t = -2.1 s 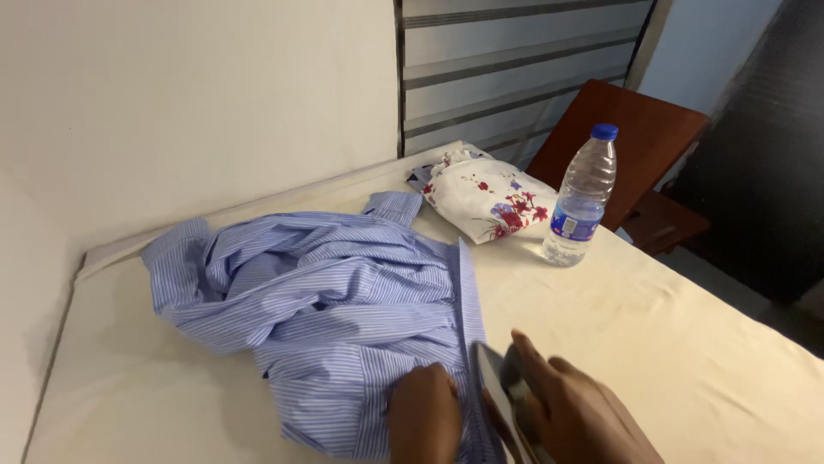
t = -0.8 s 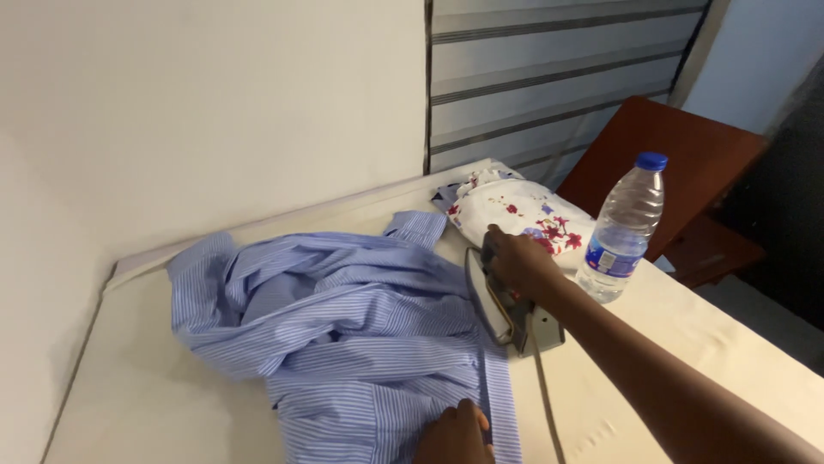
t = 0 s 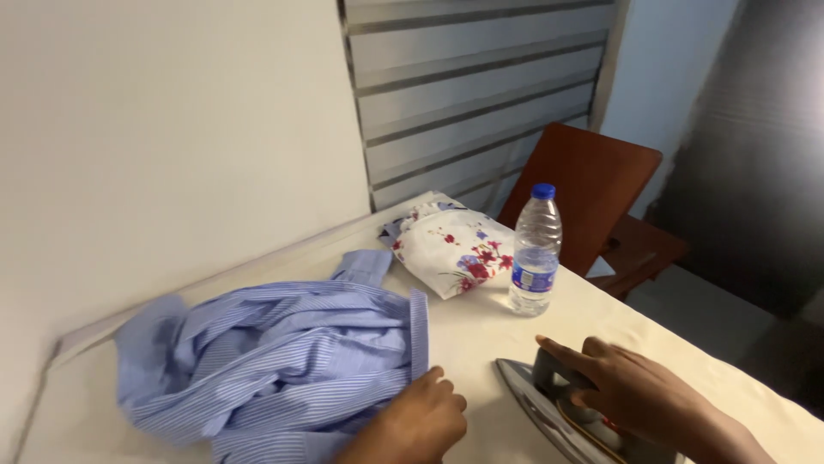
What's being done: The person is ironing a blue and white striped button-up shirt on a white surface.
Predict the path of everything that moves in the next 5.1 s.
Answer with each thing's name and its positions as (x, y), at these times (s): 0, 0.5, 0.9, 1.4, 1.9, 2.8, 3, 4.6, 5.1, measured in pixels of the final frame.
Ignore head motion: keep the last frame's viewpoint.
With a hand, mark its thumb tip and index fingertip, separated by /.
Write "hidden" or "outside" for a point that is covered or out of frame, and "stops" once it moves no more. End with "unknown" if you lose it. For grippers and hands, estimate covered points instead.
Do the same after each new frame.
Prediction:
blue and white striped shirt: (290, 367) (314, 345) (267, 235) (200, 235) (247, 230) (244, 322) (230, 339) (232, 342) (226, 353)
grey electric iron: (579, 419) (578, 388) stops
left hand: (443, 439)/(443, 434) (352, 256)/(355, 238) (251, 19)/(249, 8) outside outside (83, 398)/(97, 410) (43, 425)/(48, 432) outside (125, 456)/(132, 412)
right hand: (572, 403)/(539, 338) (423, 392)/(418, 374) (305, 311)/(334, 290) (423, 254)/(425, 235) unknown

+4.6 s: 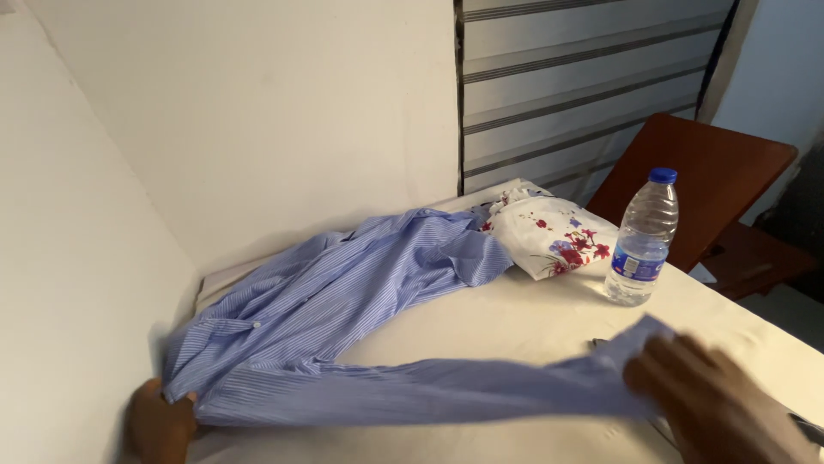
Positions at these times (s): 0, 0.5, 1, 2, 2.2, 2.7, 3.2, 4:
blue and white striped shirt: (328, 309) (330, 318) (348, 302) (366, 309) (353, 312) (349, 300) stops
grey electric iron: (801, 432) (801, 432) (801, 432) (801, 432) (801, 432) (801, 432) (737, 366) (666, 348)
left hand: (194, 392)/(166, 386) (254, 393)/(260, 357) (320, 390)/(334, 378) outside/(622, 461) (572, 360)/(566, 355) (535, 330)/(525, 326) (547, 330)/(533, 330) (549, 322)/(544, 302)

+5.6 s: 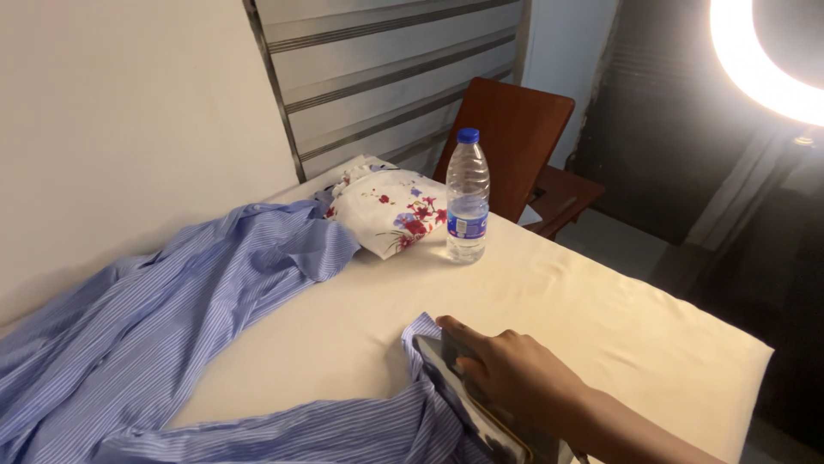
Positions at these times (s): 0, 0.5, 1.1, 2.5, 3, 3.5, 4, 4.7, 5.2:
blue and white striped shirt: hidden (155, 332) (158, 334) (153, 341) (152, 339) (152, 334) (125, 360) (115, 379) (152, 331)
grey electric iron: (483, 412) (553, 434) (543, 419) (457, 358) (471, 353) (551, 360) (558, 362) stops
right hand: (460, 362)/(439, 315) (549, 421)/(495, 392) (545, 415)/(493, 395) (430, 320)/(416, 297) (444, 313)/(428, 285) (525, 326)/(509, 287) (415, 371)/(403, 300) (429, 208)/(426, 224) (433, 268)/(419, 250)

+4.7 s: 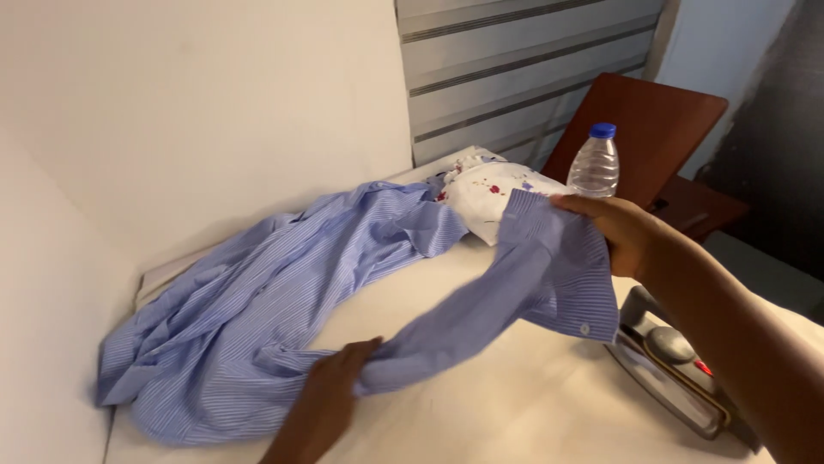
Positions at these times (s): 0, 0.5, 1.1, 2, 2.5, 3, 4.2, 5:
blue and white striped shirt: (277, 309) (300, 277) (277, 297) (290, 289) (288, 291) (287, 301) (291, 307) (290, 311)
left hand: (383, 442)/(377, 367) (252, 332)/(286, 304) (476, 344)/(480, 346) (522, 368)/(522, 373) (518, 368)/(527, 366) (528, 380)/(530, 371) (541, 372)/(523, 358) (523, 375)/(520, 349)
right hand: (557, 199)/(547, 215) (548, 260)/(534, 241) (562, 358)/(550, 349) (549, 399)/(548, 367) (543, 379)/(544, 358) (545, 384)/(545, 365) (547, 370)/(551, 354) (552, 371)/(546, 365)

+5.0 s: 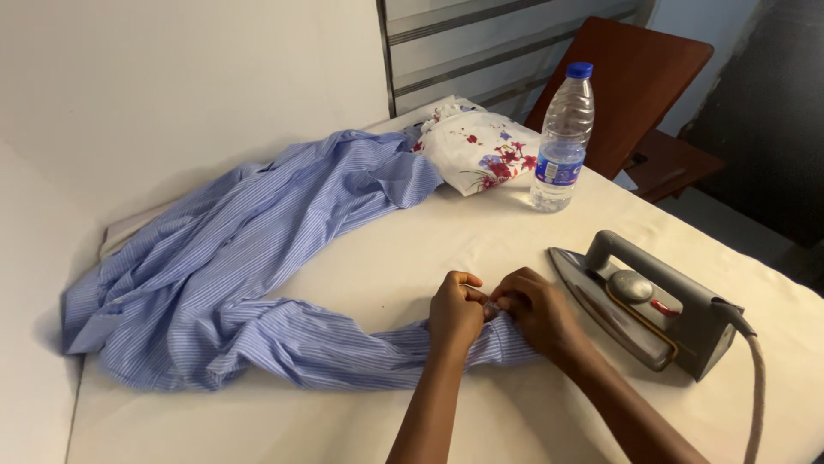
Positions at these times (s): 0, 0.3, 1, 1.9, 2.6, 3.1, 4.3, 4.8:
blue and white striped shirt: (251, 251) (246, 253) (252, 244) (232, 256) (215, 273) (226, 256) (222, 260) (215, 256)
left hand: (479, 309)/(477, 285) (476, 307)/(479, 287) (482, 291)/(483, 276) (242, 317)/(203, 296) (168, 361)/(159, 336) (234, 317)/(247, 316) (251, 375)/(254, 369) (278, 322)/(276, 307)
right hand: (503, 302)/(498, 297) (503, 319)/(501, 306) (496, 281)/(507, 271) (489, 310)/(489, 268) (509, 299)/(500, 265) (513, 287)/(519, 281) (523, 264)/(513, 268) (499, 274)/(499, 274)

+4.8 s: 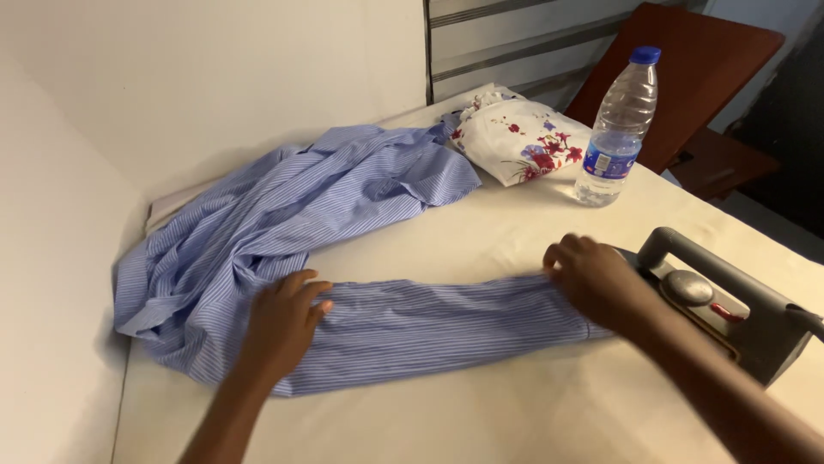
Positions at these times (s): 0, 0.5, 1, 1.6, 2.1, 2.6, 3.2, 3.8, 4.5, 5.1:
blue and white striped shirt: (283, 235) (288, 232) (304, 239) (304, 239) (285, 244) (278, 239) (274, 231) (290, 235) stops
grey electric iron: (706, 304) (706, 304) (707, 327) (716, 246) (512, 319) (388, 281) (471, 300) (327, 322) (318, 312) (352, 350)
left hand: (328, 305)/(326, 290) (314, 311)/(312, 282) (581, 280)/(594, 235) (693, 197)/(724, 121) (320, 314)/(316, 287) (290, 317)/(292, 289) (291, 316)/(293, 284) (242, 290)/(243, 265) (155, 328)/(160, 317) (190, 321)/(163, 321)
right hand: (554, 272)/(554, 271) (536, 270)/(547, 269) (680, 295)/(659, 241) (683, 205)/(685, 187) (489, 309)/(439, 265) (379, 273)/(337, 240) (448, 291)/(413, 255) (310, 319)/(262, 297) (313, 300)/(264, 277) (354, 350)/(297, 329)

